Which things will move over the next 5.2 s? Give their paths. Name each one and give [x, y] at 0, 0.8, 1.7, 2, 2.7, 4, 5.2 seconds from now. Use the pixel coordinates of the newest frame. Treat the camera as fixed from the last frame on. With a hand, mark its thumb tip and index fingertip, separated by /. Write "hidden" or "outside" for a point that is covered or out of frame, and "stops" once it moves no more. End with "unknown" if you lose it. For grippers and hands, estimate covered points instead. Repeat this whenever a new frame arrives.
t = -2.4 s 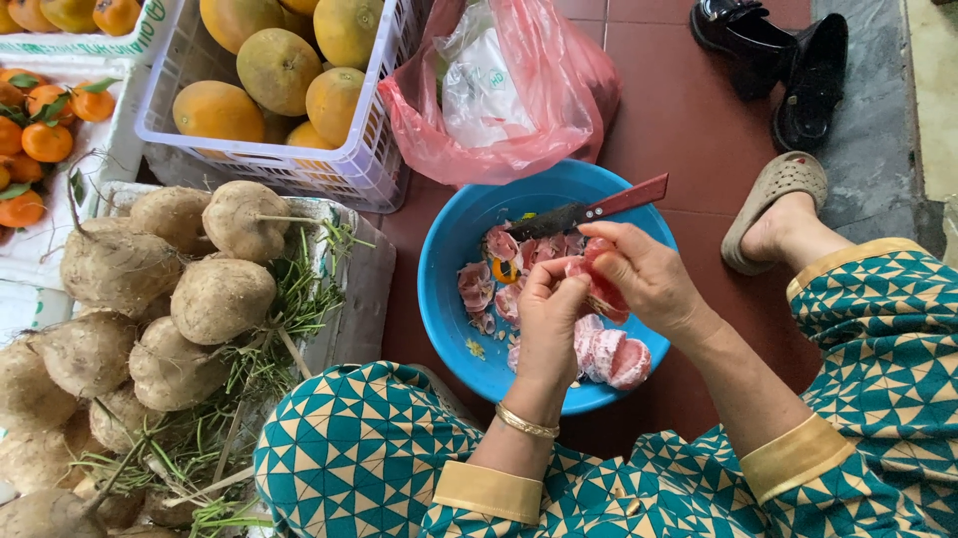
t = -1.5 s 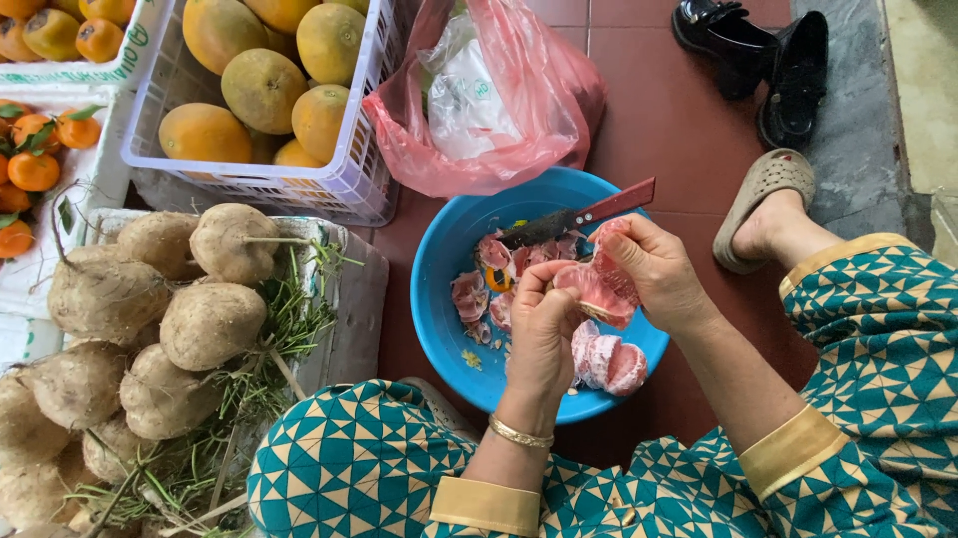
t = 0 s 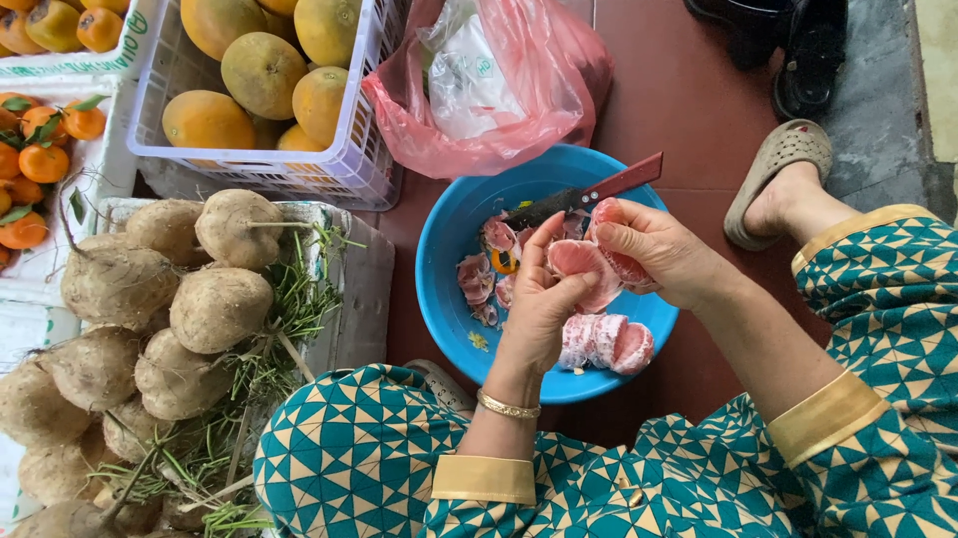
peeled pink pomelo segment: [621, 248] [758, 226] [620, 257] [554, 275] [547, 276] [539, 276] [530, 270]
thin pink pomelo membrane: [581, 271] [492, 259] [499, 293] [499, 293] hidden hidden hidden
left hand: [595, 282]/[558, 213] [497, 277]/[492, 257] [544, 253]/[553, 234] [520, 249]/[545, 230] [514, 245]/[530, 223] [510, 246]/[526, 226] [500, 242]/[517, 221]
right hand: [597, 220]/[601, 234] [745, 217]/[724, 226] [617, 218]/[606, 253] [606, 260]/[588, 240] [569, 260]/[566, 257] [548, 264]/[549, 258] [558, 279]/[555, 261]

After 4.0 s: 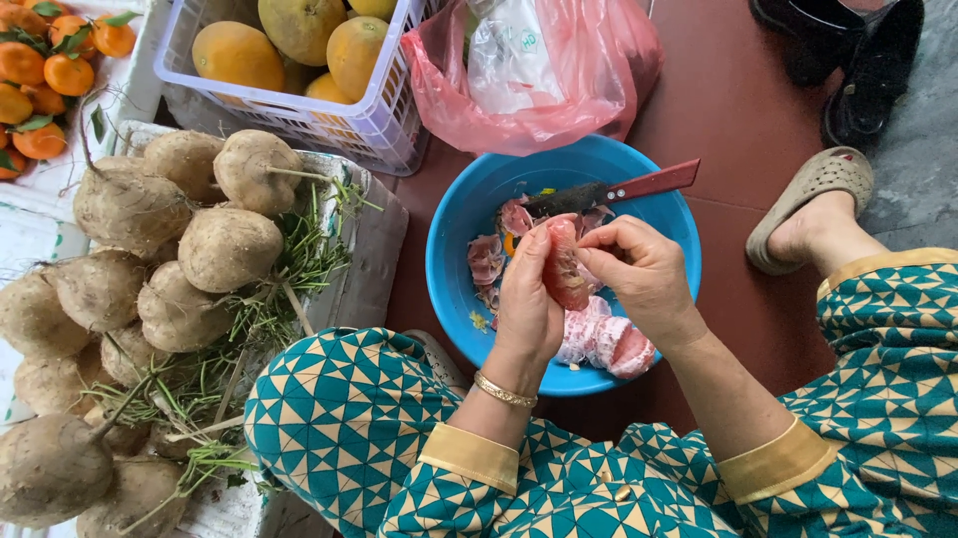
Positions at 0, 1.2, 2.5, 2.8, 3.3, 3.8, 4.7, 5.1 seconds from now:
peeled pink pomelo segment: [564, 265] [556, 257] [541, 261] [547, 263] [553, 256] [516, 255] [524, 255] [528, 258]
small knife with brown handle: [626, 238] [626, 238] [626, 238] [626, 238] [626, 238] [590, 245] [629, 350] [572, 333]
left hand: [540, 230]/[559, 212] [531, 224]/[550, 205] [513, 225]/[536, 218] [525, 233]/[541, 234] [510, 226]/[549, 208] [485, 219]/[499, 205] [483, 222]/[515, 211] [486, 226]/[521, 218]
right hand: [575, 254]/[578, 247] [582, 271]/[581, 252] [627, 269]/[626, 275] [571, 274]/[560, 247] [565, 272]/[570, 238] [618, 252]/[612, 248] [620, 328]/[599, 258] [588, 358]/[573, 294]

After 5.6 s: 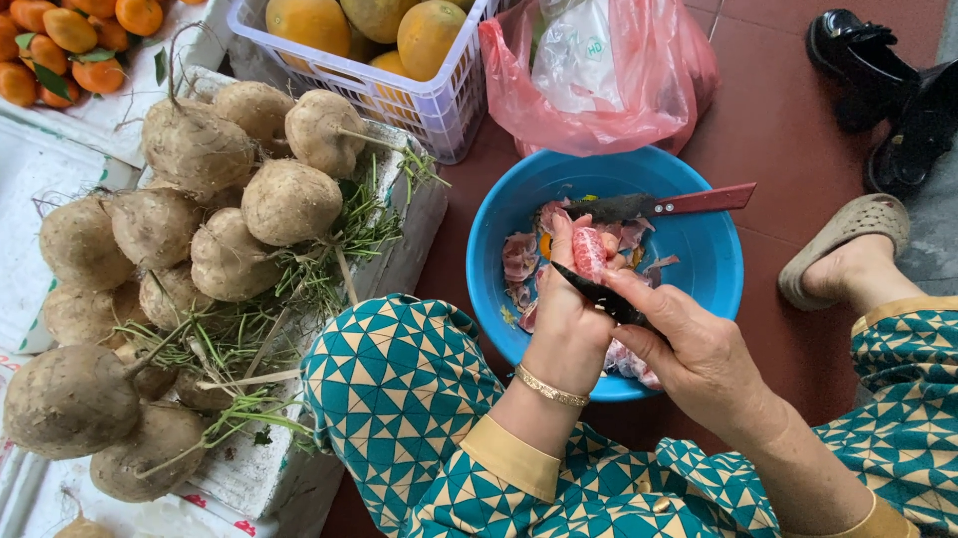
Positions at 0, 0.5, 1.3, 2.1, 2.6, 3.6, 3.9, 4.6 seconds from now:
peeled pink pomelo segment: [588, 254] [600, 255] [598, 256] [609, 262] [601, 255] [586, 254] [589, 258] [618, 268]
small knife with brown handle: [617, 305] [621, 300] [625, 307] [687, 343] [738, 313] [649, 310] [660, 326] [707, 319]
left hand: [554, 218]/[580, 221] [569, 215]/[595, 221] [562, 213]/[588, 213] [577, 206]/[612, 196] [562, 208]/[600, 171] [562, 247]/[569, 208] [564, 245]/[573, 206] [596, 265]/[606, 226]
right hand: [622, 339]/[609, 275] [632, 337]/[618, 272] [636, 341]/[619, 276] [677, 311]/[650, 274] [740, 297]/[739, 217] [630, 347]/[630, 262] [634, 362]/[633, 275] [652, 357]/[649, 295]

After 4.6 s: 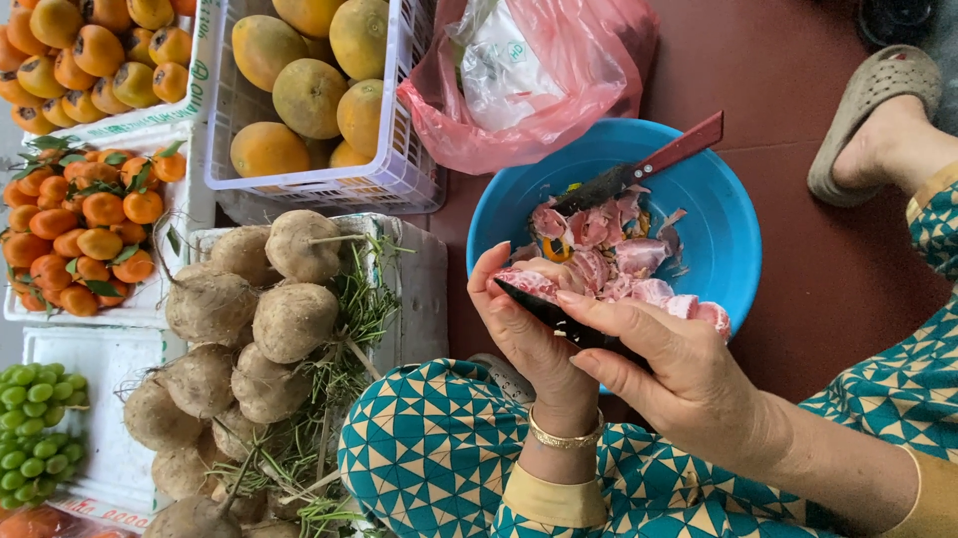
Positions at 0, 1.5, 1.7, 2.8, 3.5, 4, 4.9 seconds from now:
peeled pink pomelo segment: [531, 288] [539, 288] [545, 289] [570, 314] [562, 312] [572, 320] [581, 331]
small knife with brown handle: [584, 333] hidden [711, 272] [609, 315] [622, 333] [617, 336] [700, 341]
left hand: [500, 300]/[511, 250] [494, 262]/[534, 221] [507, 247]/[541, 218] [547, 265]/[587, 230] [520, 294]/[560, 255] [531, 301]/[566, 272] [544, 293]/[586, 284]
right hand: [590, 366]/[565, 306] [683, 269]/[675, 259] [684, 231]/[664, 171] [638, 345]/[593, 296] [641, 362]/[600, 285] [630, 368]/[593, 292] [690, 329]/[631, 287]

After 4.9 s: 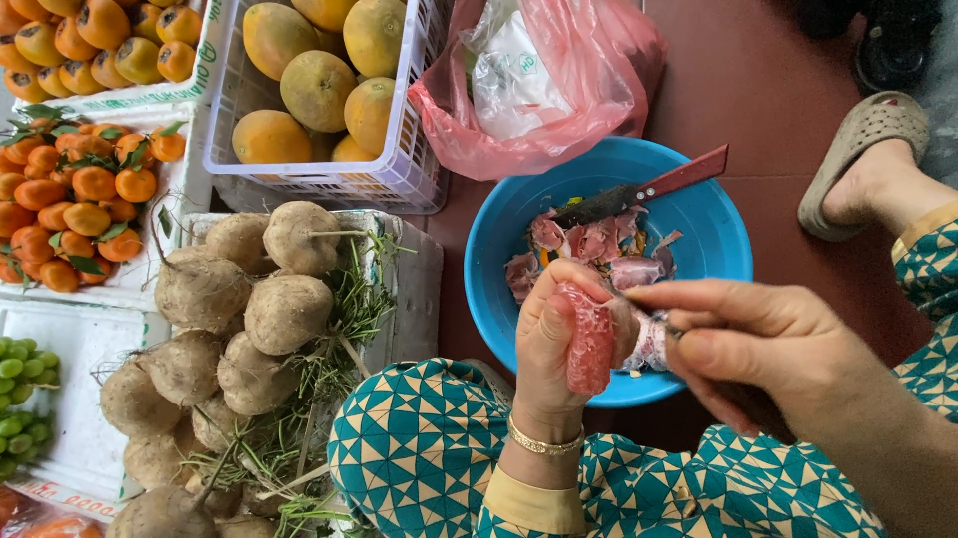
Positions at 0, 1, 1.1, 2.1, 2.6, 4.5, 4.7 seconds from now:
peeled pink pomelo segment: [587, 338] [496, 288] [506, 283] [566, 274] [792, 245] hidden hidden
small knife with brown handle: [704, 356] [622, 251] [635, 249] [636, 240] stops
left hand: [553, 297]/[594, 292] [457, 253]/[484, 212] [467, 250]/[494, 212] [504, 259]/[514, 210] [516, 245]/[539, 202] [529, 312]/[529, 308] [500, 302]/[494, 294]
right hand: [694, 343]/[637, 298] [638, 262]/[631, 243] [633, 246]/[622, 236] [578, 287]/[563, 222] [831, 259]/[809, 183] unknown

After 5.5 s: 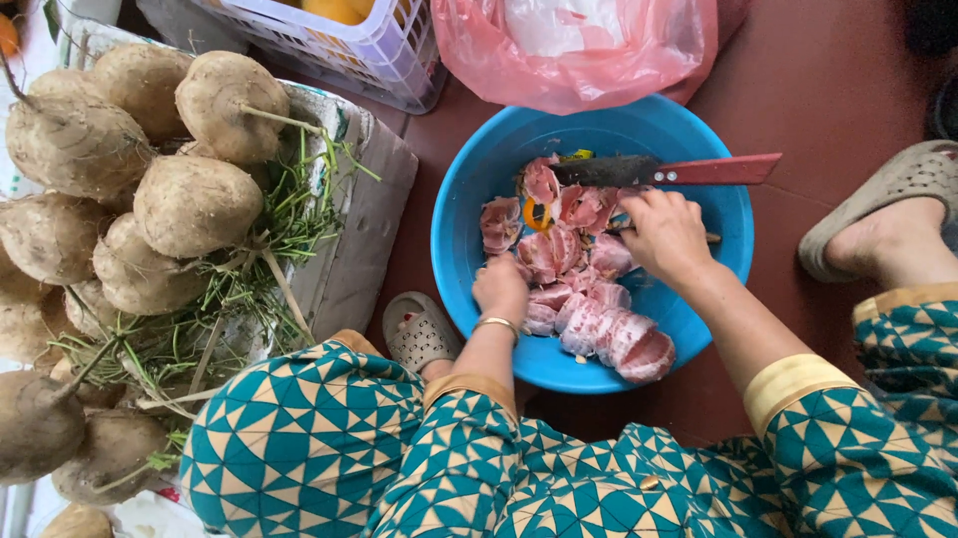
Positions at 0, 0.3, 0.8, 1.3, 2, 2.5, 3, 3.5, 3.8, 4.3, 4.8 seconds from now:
pomelo segment with white membrane: [542, 256] [578, 239] [708, 391] [667, 409] [656, 396] [657, 415] [660, 417] [680, 389] [693, 401] [690, 424] [696, 416]
left hand: [508, 269]/[511, 269] [555, 215]/[544, 217] [650, 277]/[628, 209] [648, 312]/[634, 241] [639, 309]/[640, 255] [627, 316]/[644, 272] [634, 325]/[655, 281] [662, 303]/[675, 263] [663, 312]/[674, 274] [661, 315]/[671, 270] [643, 307]/[657, 258]
right hand: [624, 236]/[625, 209] [581, 262]/[585, 221] [663, 301]/[672, 261] [667, 308]/[655, 295] [654, 299]/[650, 299] [674, 304]/[665, 308] [673, 300]/[657, 300] [672, 291]/[655, 286] [672, 295]/[659, 295] [664, 299]/[662, 292] [651, 293]/[659, 284]

